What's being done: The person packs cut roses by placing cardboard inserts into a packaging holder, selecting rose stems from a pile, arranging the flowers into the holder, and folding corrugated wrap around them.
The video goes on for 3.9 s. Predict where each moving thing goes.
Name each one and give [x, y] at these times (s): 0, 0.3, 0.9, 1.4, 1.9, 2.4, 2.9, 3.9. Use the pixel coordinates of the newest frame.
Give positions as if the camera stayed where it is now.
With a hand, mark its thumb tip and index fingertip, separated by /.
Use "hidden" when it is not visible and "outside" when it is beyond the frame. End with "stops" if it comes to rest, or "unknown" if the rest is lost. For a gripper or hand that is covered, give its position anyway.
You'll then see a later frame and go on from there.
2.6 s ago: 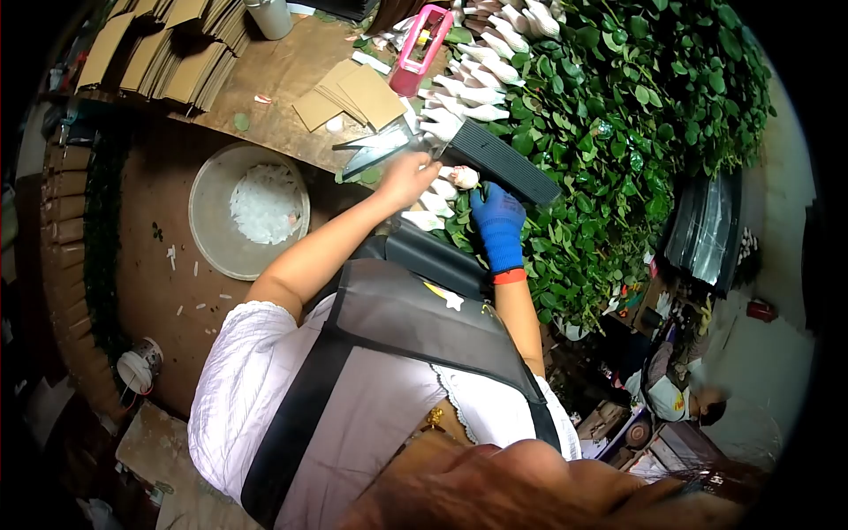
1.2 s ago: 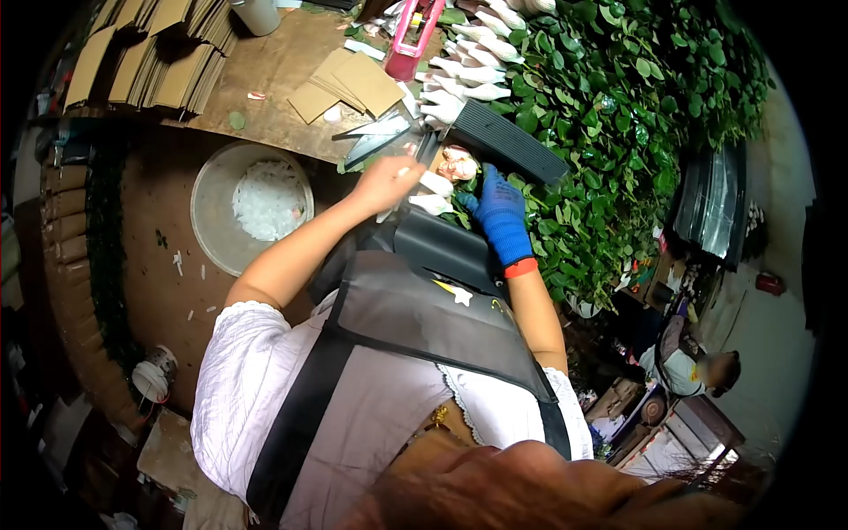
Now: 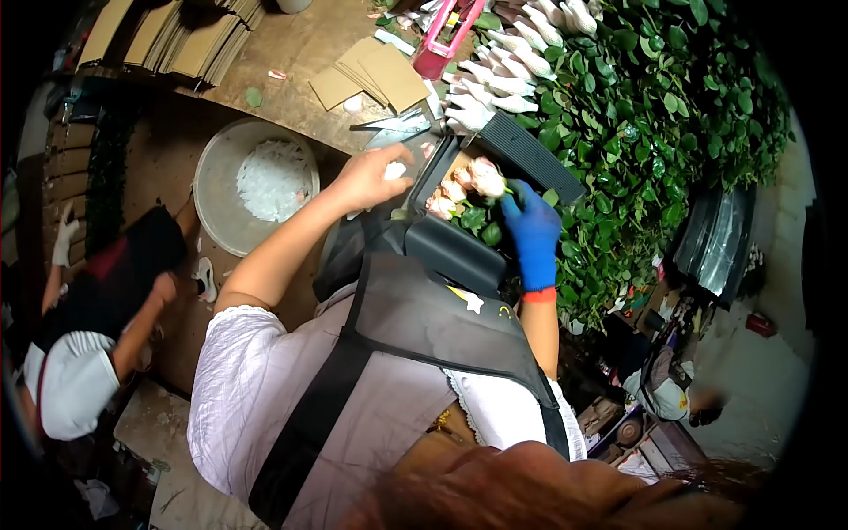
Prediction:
small peach rose: [482, 170] [597, 210] [542, 127] stops
open peach rose: [490, 183] [610, 245] [631, 235] [710, 316] hidden hidden hidden hidden
white mesh bud sleeve: [395, 171] [428, 175] hidden hidden hidden hidden hidden hidden
left hand: [407, 183]/[402, 164] [438, 179]/[448, 166] [463, 187]/[473, 175] [470, 190]/[473, 180] [468, 190]/[479, 163] [475, 192]/[492, 171] [481, 181]/[482, 167] [482, 181]/[484, 168]
right hand: [505, 196]/[514, 184] [607, 243]/[616, 225] [638, 262]/[651, 239] [701, 342]/[712, 324] [492, 191]/[493, 187] [571, 184]/[585, 179] [637, 165]/[645, 159] [644, 204]/[658, 192]

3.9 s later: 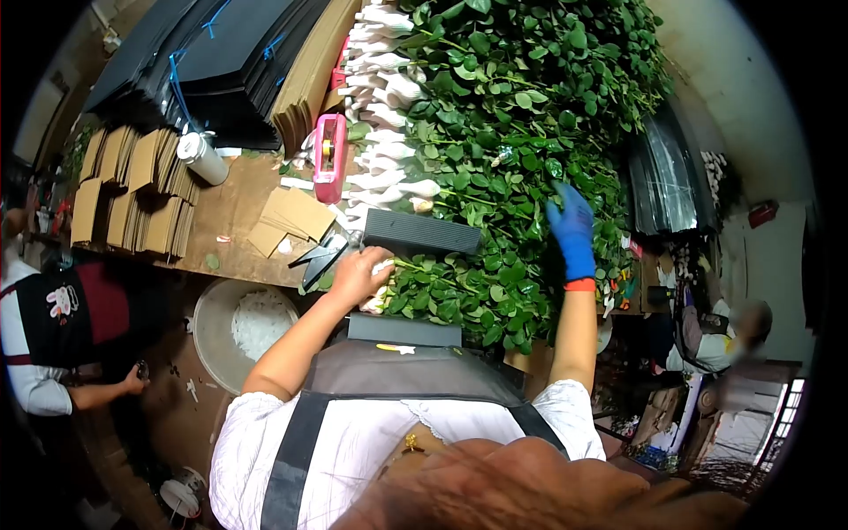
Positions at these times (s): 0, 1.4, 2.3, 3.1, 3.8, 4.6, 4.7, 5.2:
long-stemmed peach rose: [510, 199] [451, 258] [416, 256] [417, 258] [414, 260] [411, 258] stops
left hand: [391, 268]/[389, 257] [389, 270]/[383, 258] [360, 259]/[359, 261] [344, 288]/[358, 265] [382, 313]/[373, 258] [384, 284]/[374, 274] [383, 284]/[373, 275] [387, 272]/[367, 250]
right hand: [551, 204]/[557, 184] [505, 271]/[506, 259] [418, 265]/[423, 252] [394, 305]/[402, 302] [393, 295]/[400, 289] [404, 279]/[412, 274] [403, 273]/[413, 269] [399, 269]/[403, 262]

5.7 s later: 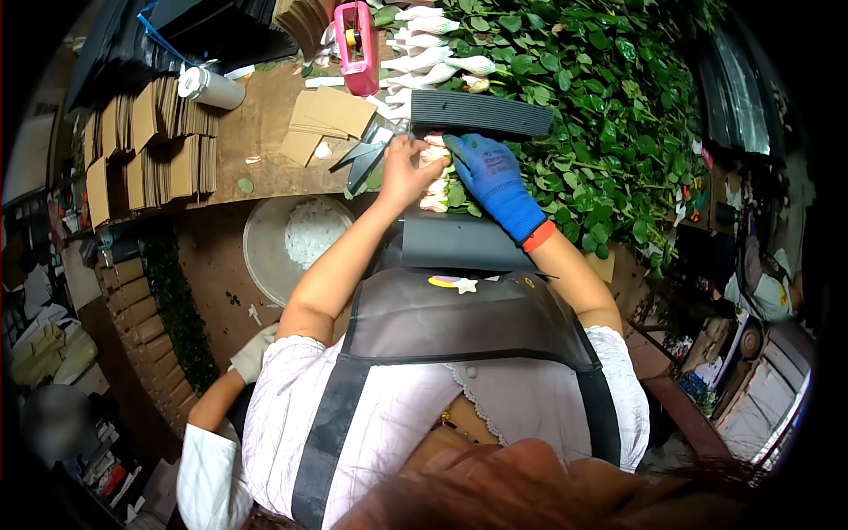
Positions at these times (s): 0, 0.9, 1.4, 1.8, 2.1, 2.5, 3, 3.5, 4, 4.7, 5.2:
black corrugated wrap sheet: [462, 244] [470, 151] [473, 177] [486, 165] [483, 169] [500, 159] [491, 170] [487, 181] stops
brown cardboard insert: [343, 113] [343, 113] [343, 113] [343, 113] [328, 110] [318, 89] [450, 174] stops
bunch of sleeved roses: hidden hidden hidden hidden hidden hidden hidden hidden [535, 23] [538, 26] outside
left hand: [442, 164]/[424, 150] [426, 151]/[425, 140] [461, 189]/[470, 147] [461, 181]/[471, 147] [462, 182]/[473, 146] [463, 181]/[469, 149] [440, 183]/[451, 156] [451, 190]/[452, 179] [449, 186]/[452, 177] stops
right hand: [457, 160]/[449, 138] [504, 215]/[501, 185] [482, 188]/[493, 168] [347, 153]/[347, 131] [339, 126]/[337, 93] [346, 88]/[346, 85] [463, 187]/[475, 195] [559, 129]/[566, 110] [561, 139]/[559, 120] [560, 46]/[548, 32] [615, 6]/outside

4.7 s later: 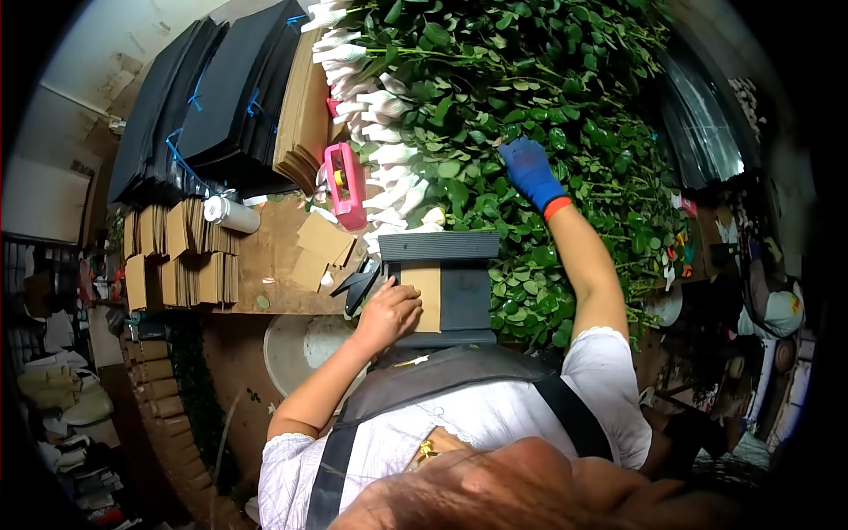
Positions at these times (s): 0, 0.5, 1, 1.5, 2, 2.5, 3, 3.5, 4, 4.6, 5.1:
bunch of sleeved roses: [490, 143] [504, 107] [508, 193] [514, 209] [507, 183] [494, 203] [501, 200] [491, 173] [484, 173] stops
rose with white sleeve: hidden hidden hidden hidden hidden hidden hidden hidden hidden [495, 172] [496, 148]
right hand: [512, 156]/[501, 145] [540, 106]/[524, 88] [540, 184]/[535, 161] [535, 187]/[527, 162] [545, 155]/[534, 141] [544, 130]/[538, 108] [528, 219]/[520, 193] [520, 164]/[503, 149] [520, 221]/[514, 199] [542, 183]/[546, 166] [545, 171]/[545, 153]

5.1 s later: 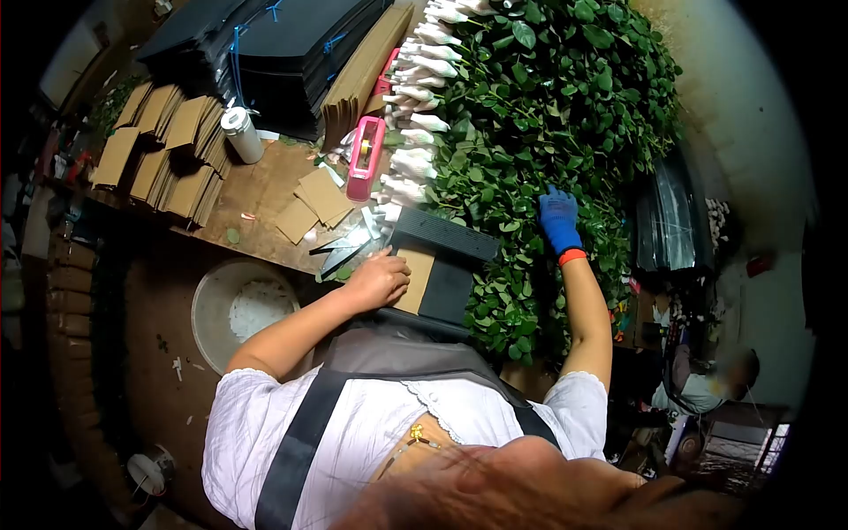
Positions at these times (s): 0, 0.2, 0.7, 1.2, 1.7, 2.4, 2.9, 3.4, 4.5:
rose with white sleeve: [510, 179] [527, 140] [507, 212] [490, 322] [479, 323] stops
rose with white sleeve: hidden hidden hidden hidden [526, 162] [488, 310] stops
rose with white sleeve: hidden hidden hidden hidden hidden hidden [520, 152] [537, 141] [551, 189]
left hand: [403, 289]/[405, 283] [403, 289]/[405, 283] [402, 295]/[410, 274] [401, 306]/[404, 290] stops
right hand: [541, 211]/[546, 198] [573, 187]/[578, 176] [593, 257]/[595, 236] [528, 334]/[527, 323] [550, 179]/[552, 167] [527, 317]/[528, 309] [565, 181]/[564, 158] [578, 198]/[574, 173] [571, 206]/[569, 192]

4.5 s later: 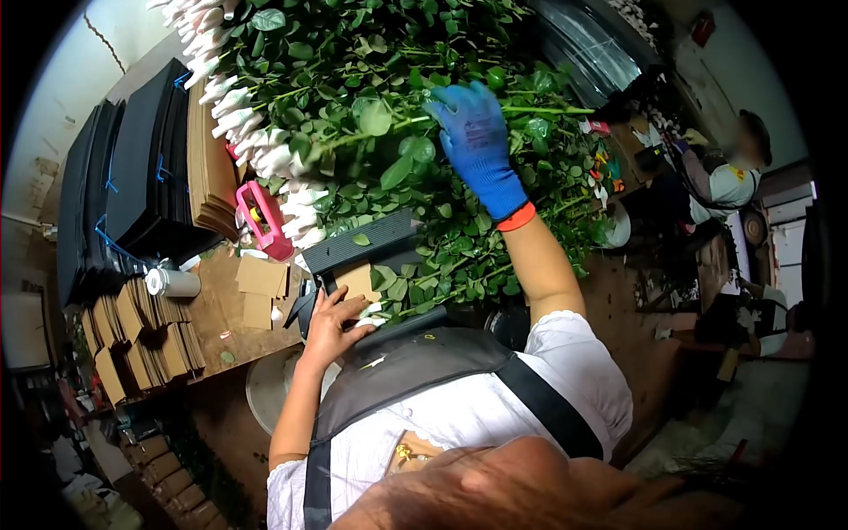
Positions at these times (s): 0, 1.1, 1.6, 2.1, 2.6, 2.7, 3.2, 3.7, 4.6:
rose with white sleeve: [411, 123] [438, 262] [446, 262] stops
rose with white sleeve: hidden hidden hidden [390, 96] [416, 86] [419, 62] [436, 85] [413, 92] [470, 242]
left hand: [370, 327]/[366, 305] [363, 314]/[356, 290] [358, 300]/[357, 291] [360, 301]/[356, 291] [360, 301]/[356, 292] [360, 301]/[356, 292] [361, 301]/[358, 291] [360, 302]/[355, 292] [360, 300]/[347, 273]
right hand: [441, 124]/[428, 113] [484, 261]/[462, 246] [410, 116]/[409, 106] [431, 95]/[425, 89] [483, 83]/[484, 74] [489, 58]/[488, 48] [548, 34]/[541, 23] [601, 100]/[593, 84] [558, 214]/[555, 207]

